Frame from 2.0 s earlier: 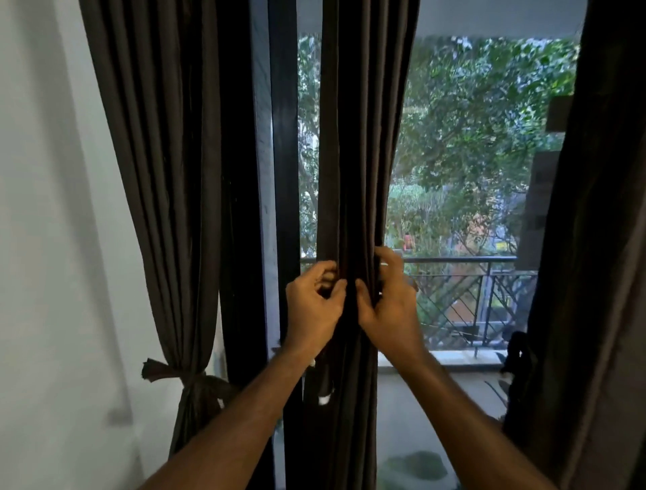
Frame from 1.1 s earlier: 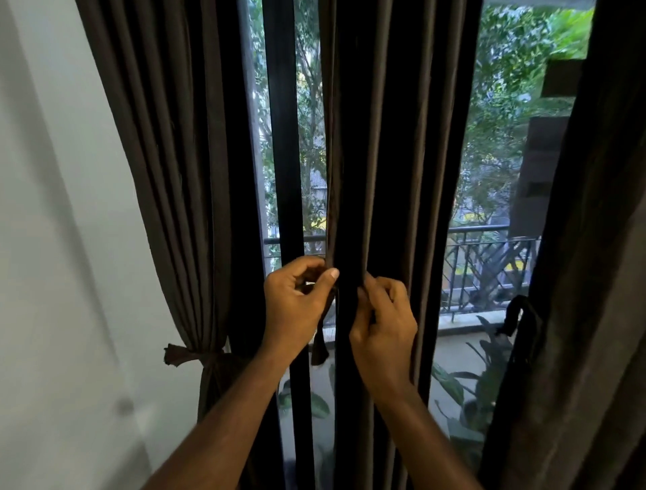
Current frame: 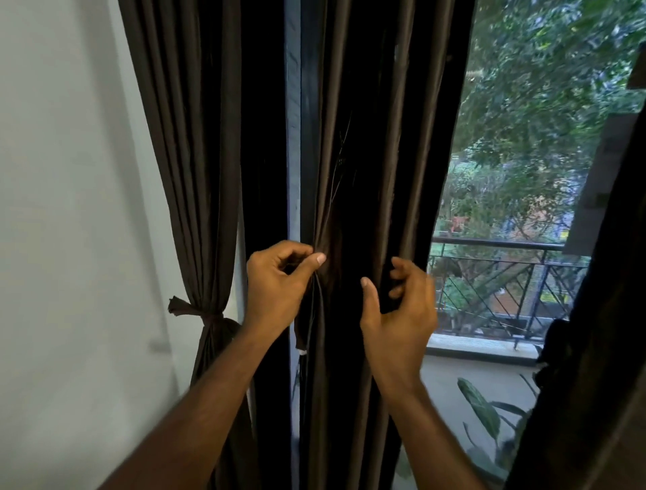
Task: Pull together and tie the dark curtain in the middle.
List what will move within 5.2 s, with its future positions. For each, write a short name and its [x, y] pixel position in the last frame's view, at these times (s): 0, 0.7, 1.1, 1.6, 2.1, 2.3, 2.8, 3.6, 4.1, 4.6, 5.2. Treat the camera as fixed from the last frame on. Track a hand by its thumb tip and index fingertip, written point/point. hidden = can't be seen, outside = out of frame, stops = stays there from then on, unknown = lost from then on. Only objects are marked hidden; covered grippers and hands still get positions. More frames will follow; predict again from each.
dark brown curtain: [371, 232] [373, 234] [372, 238] [373, 227] [384, 221] [383, 222] [375, 220] [370, 218] [375, 221] [359, 221] [362, 218]
left hand: [319, 255]/[316, 254] [319, 262]/[318, 270] [334, 264]/[326, 269] [331, 258]/[324, 261] [339, 259]/[343, 255] [338, 259]/[344, 258] [339, 253]/[334, 250] [329, 243]/[327, 254] [343, 249]/[345, 266] [322, 252]/[317, 266] [330, 250]/[326, 263]
right hand: [371, 280]/[391, 263] [331, 292]/[327, 278] [328, 292]/[322, 284] [385, 278]/[411, 260] [358, 285]/[356, 273] [348, 285]/[344, 274] [335, 297]/[329, 285] [383, 273]/[383, 259] [343, 281]/[339, 272] [394, 264]/[406, 250] [353, 288]/[352, 287]

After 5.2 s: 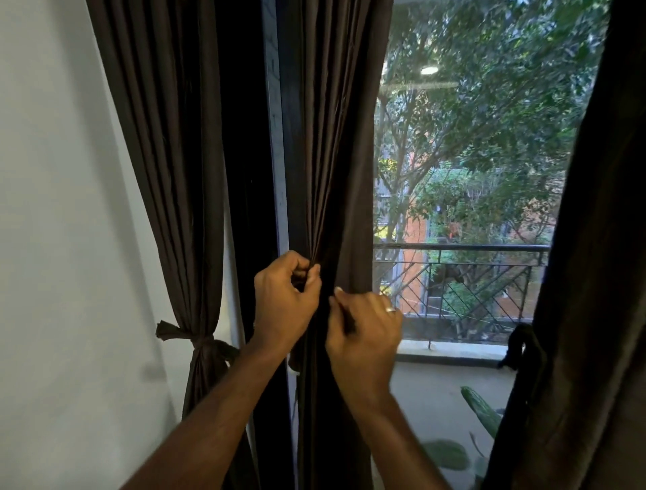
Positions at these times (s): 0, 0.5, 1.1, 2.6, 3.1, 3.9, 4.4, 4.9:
dark brown curtain: [341, 232] [342, 232] [335, 232] [328, 229] [330, 230] [316, 233] [309, 229] [303, 230]
left hand: [311, 265]/[308, 278] [312, 267]/[310, 284] [302, 270]/[300, 282] [304, 270]/[299, 277] [299, 274]/[299, 275] [293, 270]/[291, 284] [289, 276]/[288, 283] [287, 274]/[282, 285]
right hand: [336, 301]/[335, 300] [317, 303]/[311, 294] [369, 288]/[377, 274] [335, 297]/[331, 284] [358, 282]/[361, 281] [296, 311]/[287, 287] [335, 284]/[351, 271] [302, 309]/[302, 284]

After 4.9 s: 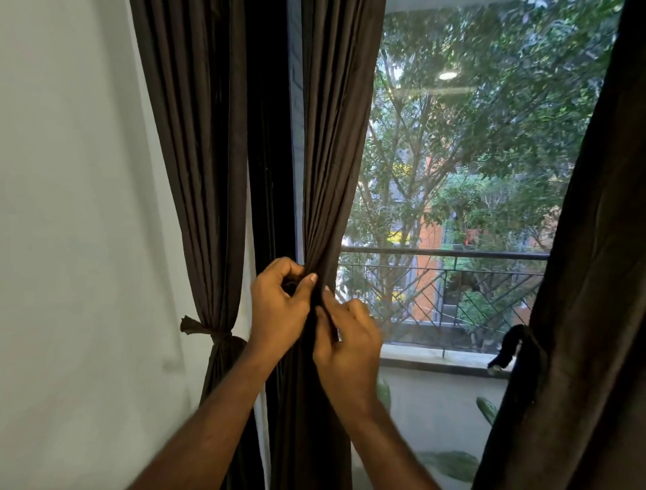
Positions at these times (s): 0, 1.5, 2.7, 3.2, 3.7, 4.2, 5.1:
dark brown curtain: [325, 232] [312, 229] [313, 226] [325, 229] [334, 235] [334, 242] [334, 241]
brown fabric tie-back with white ends: hidden [302, 300] [330, 294] [301, 320] [317, 301] [339, 303] [330, 288]
left hand: [309, 274]/[304, 285] [300, 276]/[295, 271] [300, 278]/[287, 285] [307, 284]/[319, 296] [306, 309]/[309, 321] [332, 306]/[341, 305] [327, 293]/[317, 316]
right hand: [323, 309]/[323, 284] [306, 313]/[303, 302] [334, 296]/[348, 315] [313, 302]/[302, 311] [315, 304]/[310, 315] [320, 328]/[314, 324] [336, 307]/[326, 288]

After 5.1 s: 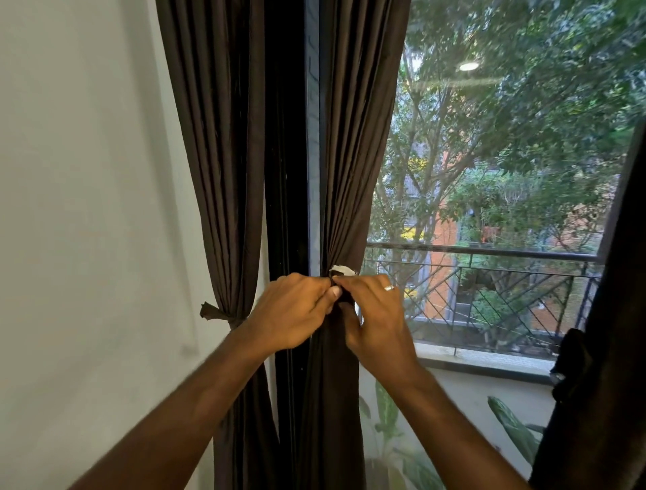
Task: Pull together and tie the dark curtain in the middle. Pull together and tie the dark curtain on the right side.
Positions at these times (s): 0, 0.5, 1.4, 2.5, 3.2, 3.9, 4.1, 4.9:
dark brown curtain: [346, 232] [348, 239] [343, 237] outside stops
brown fabric tie-back with white ends: [341, 280] [334, 296] [339, 283] [417, 269] stops
left hand: [338, 284]/[328, 307] [341, 301]/[331, 287] [330, 271]/[343, 278] [413, 230]/[402, 251] outside/[621, 56] outside outside outside
right hand: [348, 298]/[338, 279] [342, 295]/[340, 304] [344, 286]/[336, 304] [428, 262]/[434, 269] outside outside outside outside

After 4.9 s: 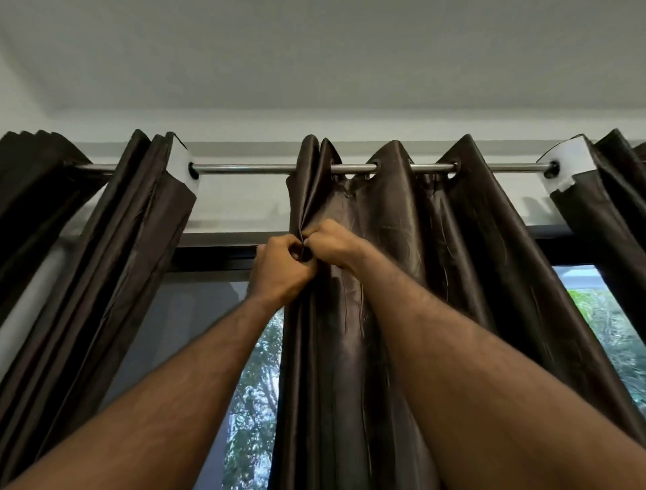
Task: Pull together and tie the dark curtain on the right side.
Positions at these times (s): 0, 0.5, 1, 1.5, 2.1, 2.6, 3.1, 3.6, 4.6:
dark brown curtain: [399, 303] [402, 324] [346, 326] [377, 324] [292, 327] outside outside outside outside
left hand: [323, 256]/[310, 261] [321, 265]/[315, 267] [304, 273]/[303, 271] [324, 273]/[315, 276] [289, 281]/[291, 277] [302, 423]/[300, 409] outside outside outside
right hand: [310, 245]/[300, 254] [416, 262]/[431, 253] [311, 254]/[311, 265] [419, 260]/[430, 253] [298, 253]/[293, 259] [323, 419]/[329, 364] outside outside outside

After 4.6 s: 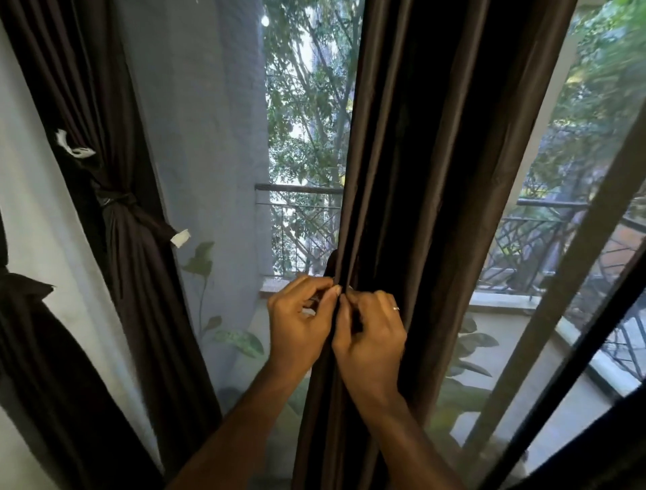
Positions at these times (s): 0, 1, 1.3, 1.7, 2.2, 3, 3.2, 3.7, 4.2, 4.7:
dark brown curtain: [414, 232] [398, 234] [402, 233] [395, 248] [403, 239] [428, 251] [423, 250] [395, 236] [377, 232] [369, 229]
left hand: [332, 285]/[333, 286] [319, 274]/[314, 288] [318, 277]/[313, 292] [324, 292]/[326, 300] [329, 314]/[345, 314] [374, 301]/[361, 323] [372, 296]/[361, 317] [351, 296]/[344, 318] [333, 297]/[326, 319] [317, 295]/[302, 317]
right hand: [351, 298]/[350, 306] [388, 302]/[412, 289] [395, 304]/[394, 300] [336, 309]/[334, 318] [339, 330]/[343, 315] [435, 354]/[463, 333] [426, 349]/[420, 345] [363, 341]/[359, 352] [332, 336]/[326, 344] [350, 326]/[345, 333]

